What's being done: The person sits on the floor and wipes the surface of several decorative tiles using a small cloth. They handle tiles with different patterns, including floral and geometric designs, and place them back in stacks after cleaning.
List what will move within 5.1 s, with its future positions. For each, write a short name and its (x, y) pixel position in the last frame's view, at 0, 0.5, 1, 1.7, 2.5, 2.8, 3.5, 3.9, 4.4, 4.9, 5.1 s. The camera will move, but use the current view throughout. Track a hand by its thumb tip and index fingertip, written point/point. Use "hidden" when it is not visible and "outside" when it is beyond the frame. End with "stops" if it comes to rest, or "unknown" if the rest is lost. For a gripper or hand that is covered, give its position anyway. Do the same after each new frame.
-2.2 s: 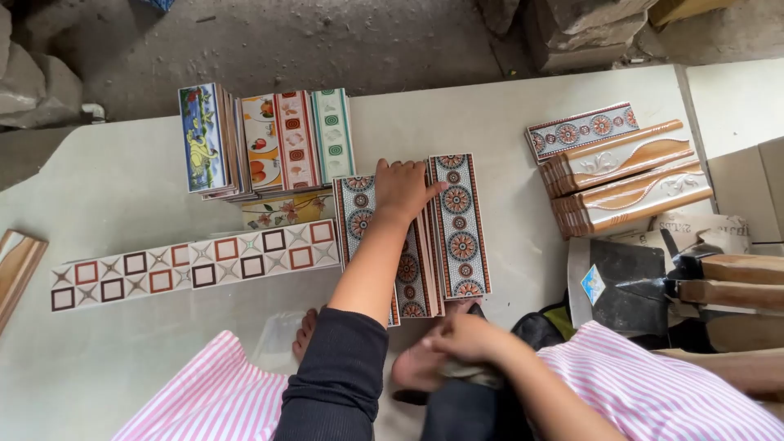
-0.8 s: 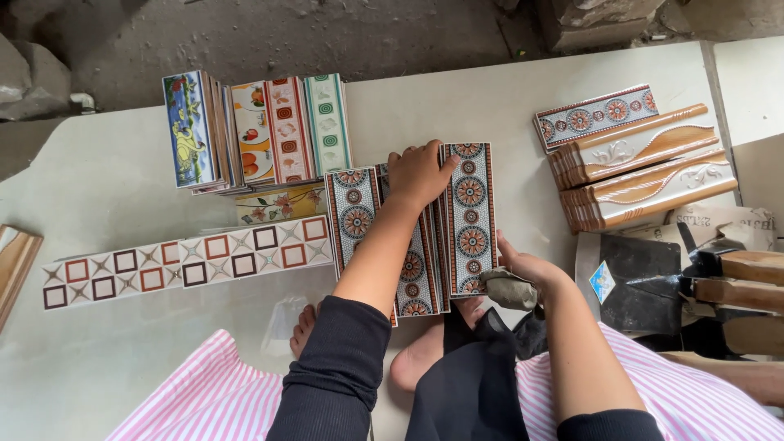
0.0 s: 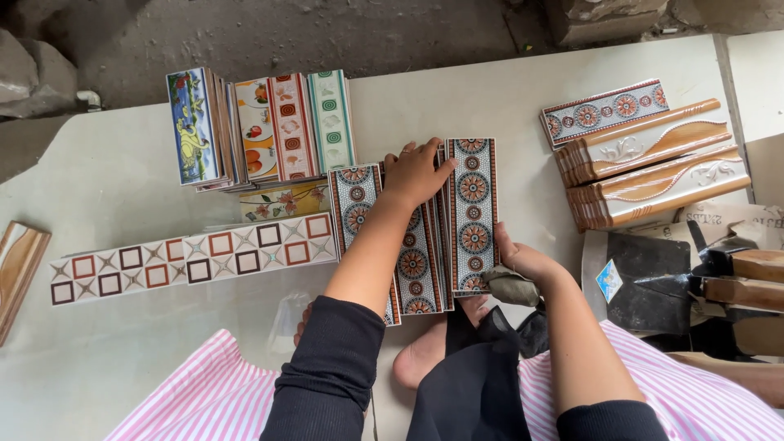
small olive-grey cloth: (512, 288) (517, 289) (515, 282) (525, 288) (517, 289) (530, 276) (539, 258) (520, 277) (500, 276) stops
stack of orange medallion tiles: (473, 214) (473, 216) (473, 214) (477, 218) (475, 216) (483, 207) stops
left hand: (453, 157)/(439, 141) (456, 143)/(441, 146) (484, 158)/(449, 139) (480, 159)/(445, 145) (478, 159)/(446, 143) (478, 150)/(446, 138) (476, 148)/(442, 135) (466, 148)/(431, 143) (455, 204)/(428, 159) (442, 210)/(429, 158) (440, 211)/(425, 160)
right hand: (486, 220)/(487, 251) (499, 223)/(485, 251) (507, 213)/(480, 256) (519, 242)/(485, 268) (509, 245)/(475, 257) (519, 237)/(487, 249) (518, 195)/(505, 216) (465, 235)/(498, 207) (473, 218)/(507, 205) stops

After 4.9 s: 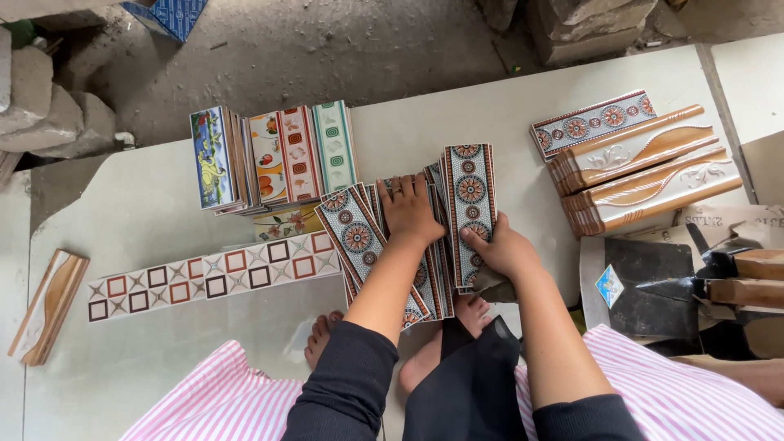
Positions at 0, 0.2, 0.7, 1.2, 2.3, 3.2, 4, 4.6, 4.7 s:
small olive-grey cloth: (490, 281) (491, 281) (496, 279) (458, 376) (414, 357) (426, 359) (387, 374) (394, 359) (390, 362)
orange medallion border tile: (370, 260) (370, 260) (370, 260) (370, 260) (370, 260) (370, 260) (367, 267) (417, 249) (411, 249)
left hand: (434, 222)/(420, 175) (433, 223)/(417, 177) (439, 239)/(423, 181) (423, 280)/(418, 200) (428, 189)/(400, 180) (417, 177)/(391, 159) (371, 185)/(346, 207) (418, 183)/(409, 181) (413, 183)/(402, 185)
right hand: (461, 231)/(497, 218) (463, 229)/(498, 218) (466, 227)/(503, 213) (438, 324)/(442, 337) (418, 307)/(428, 317) (430, 305)/(443, 298) (396, 328)/(387, 330) (425, 319)/(439, 312) (420, 318)/(437, 313)

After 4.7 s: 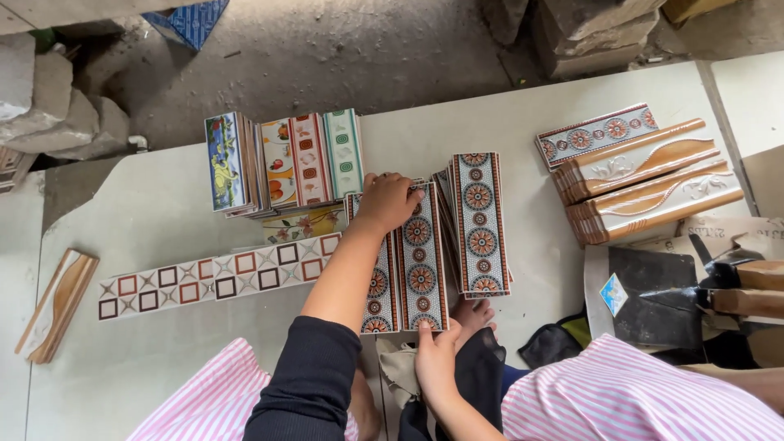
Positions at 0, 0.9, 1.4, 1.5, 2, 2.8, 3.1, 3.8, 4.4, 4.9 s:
small olive-grey cloth: (398, 366) (413, 365) (412, 357) (410, 360) (372, 387) (385, 365) (446, 346) (518, 266) (518, 277) (506, 252)
stack of orange medallion tiles: (480, 222) (480, 222) (480, 222) (480, 222) (480, 222) (480, 222) (480, 222) (475, 228) (474, 232) (468, 235)
left hand: (422, 190)/(411, 192) (434, 197)/(404, 171) (428, 203)/(400, 179) (428, 203)/(400, 178) (401, 187)/(383, 190) (428, 193)/(410, 179) (431, 187)/(409, 178) (483, 246)/(469, 213) (479, 254)/(466, 226) (468, 265)/(467, 224)
right hand: (428, 322)/(444, 318) (416, 311)/(436, 322) (419, 305)/(431, 321) (418, 307)/(431, 320) (366, 334)/(384, 350) (400, 320)/(410, 333) (469, 318)/(497, 311) (512, 201)/(497, 225) (484, 232)/(484, 236) (483, 199)/(481, 205)

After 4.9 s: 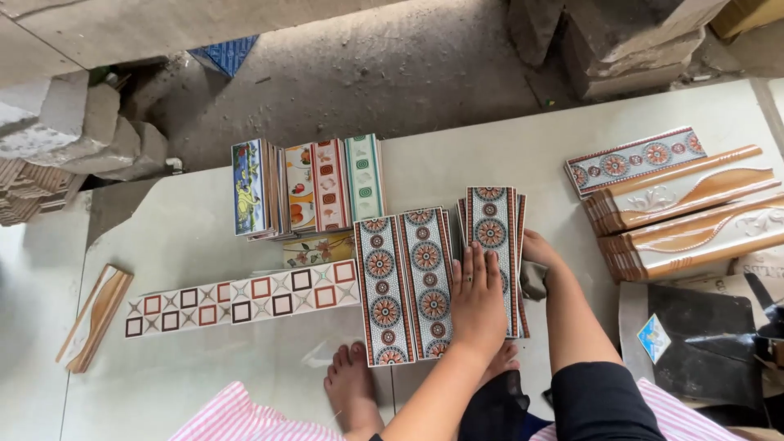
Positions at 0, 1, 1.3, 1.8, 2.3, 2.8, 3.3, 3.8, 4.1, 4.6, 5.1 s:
small olive-grey cloth: (533, 279) (526, 236) (516, 231) (524, 251) (521, 301) (514, 237) (453, 190) (489, 187) (511, 186) (546, 183) (565, 199)
left hand: (490, 296)/(490, 252) (497, 290)/(490, 259) (500, 290)/(490, 259) (496, 291)/(487, 261) (494, 296)/(485, 262) (494, 294)/(484, 260) (524, 346)/(518, 296) (522, 360)/(518, 301) (519, 360)/(519, 308) (534, 275)/(520, 235) (530, 275)/(514, 236)
right hand: (509, 222)/(508, 228) (554, 202)/(536, 203) (536, 202)/(517, 209) (547, 213)/(539, 227) (512, 266)/(508, 280) (507, 194)/(509, 198) (451, 179)/(461, 194) (440, 187)/(472, 208) (438, 189)/(469, 210) (556, 173)/(556, 155) (570, 179)/(572, 161)

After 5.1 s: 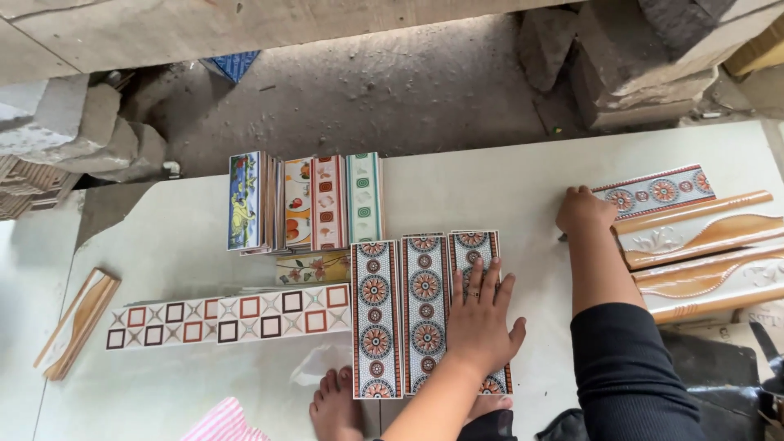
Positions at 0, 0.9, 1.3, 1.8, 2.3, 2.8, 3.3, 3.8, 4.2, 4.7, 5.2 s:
small olive-grey cloth: (565, 233) (648, 180) (728, 322) (511, 382) (564, 369) (569, 353) (614, 293) (633, 324) (535, 389) outside outside
orange medallion border tile: (647, 194) (626, 179) (589, 309) (520, 363) (568, 392) (567, 391) (581, 403) (596, 404) (547, 380) (539, 369) (535, 361)
left hand: (525, 318)/(511, 274) (528, 319)/(509, 274) (430, 269)/(488, 259) (481, 310)/(574, 302) (532, 328)/(608, 342) (533, 324)/(603, 341) (539, 326)/(602, 364) (555, 338)/(616, 366) (509, 313)/(573, 324) (497, 306)/(571, 313) (497, 304)/(559, 300)
right hand: (571, 214)/(574, 195) (647, 151)/(626, 143) (731, 234)/(714, 206) (511, 403)/(510, 398) (566, 382)/(575, 387) (575, 359)/(576, 369) (596, 308)/(600, 316) (631, 299)/(626, 309) (544, 396)/(544, 406) outside outside

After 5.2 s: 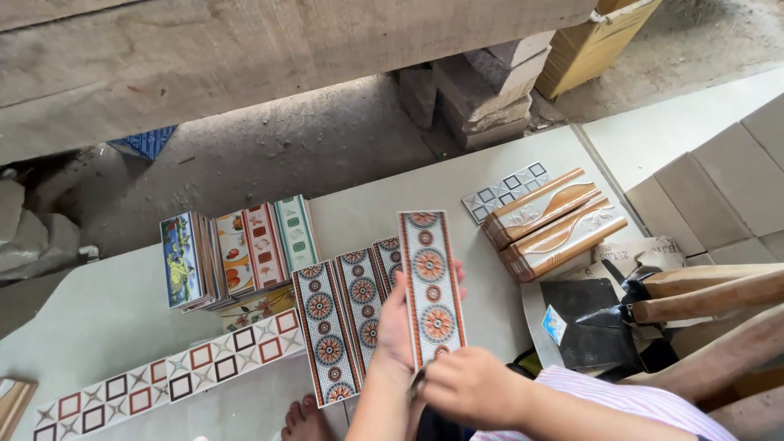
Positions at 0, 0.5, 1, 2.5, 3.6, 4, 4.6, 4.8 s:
small olive-grey cloth: (419, 385) (462, 282) (486, 242) (432, 339) (492, 249) (463, 326) (454, 326) (454, 325)
orange medallion border tile: (432, 295) (466, 313) (463, 315) (443, 303) (462, 319) (402, 300) (371, 316) (370, 315)
left hand: (406, 272)/(449, 260) (439, 281)/(480, 284) (442, 284)/(475, 278) (418, 273)/(459, 276) (456, 279)/(450, 268) (385, 274)/(370, 272) (402, 288)/(376, 273) (409, 287)/(378, 270)
right hand: (425, 382)/(437, 386) (460, 284)/(462, 291) (478, 242)/(478, 240) (430, 331)/(422, 326) (485, 256)/(486, 241) (431, 307)/(427, 298) (446, 311)/(437, 303) (448, 310)/(436, 303)

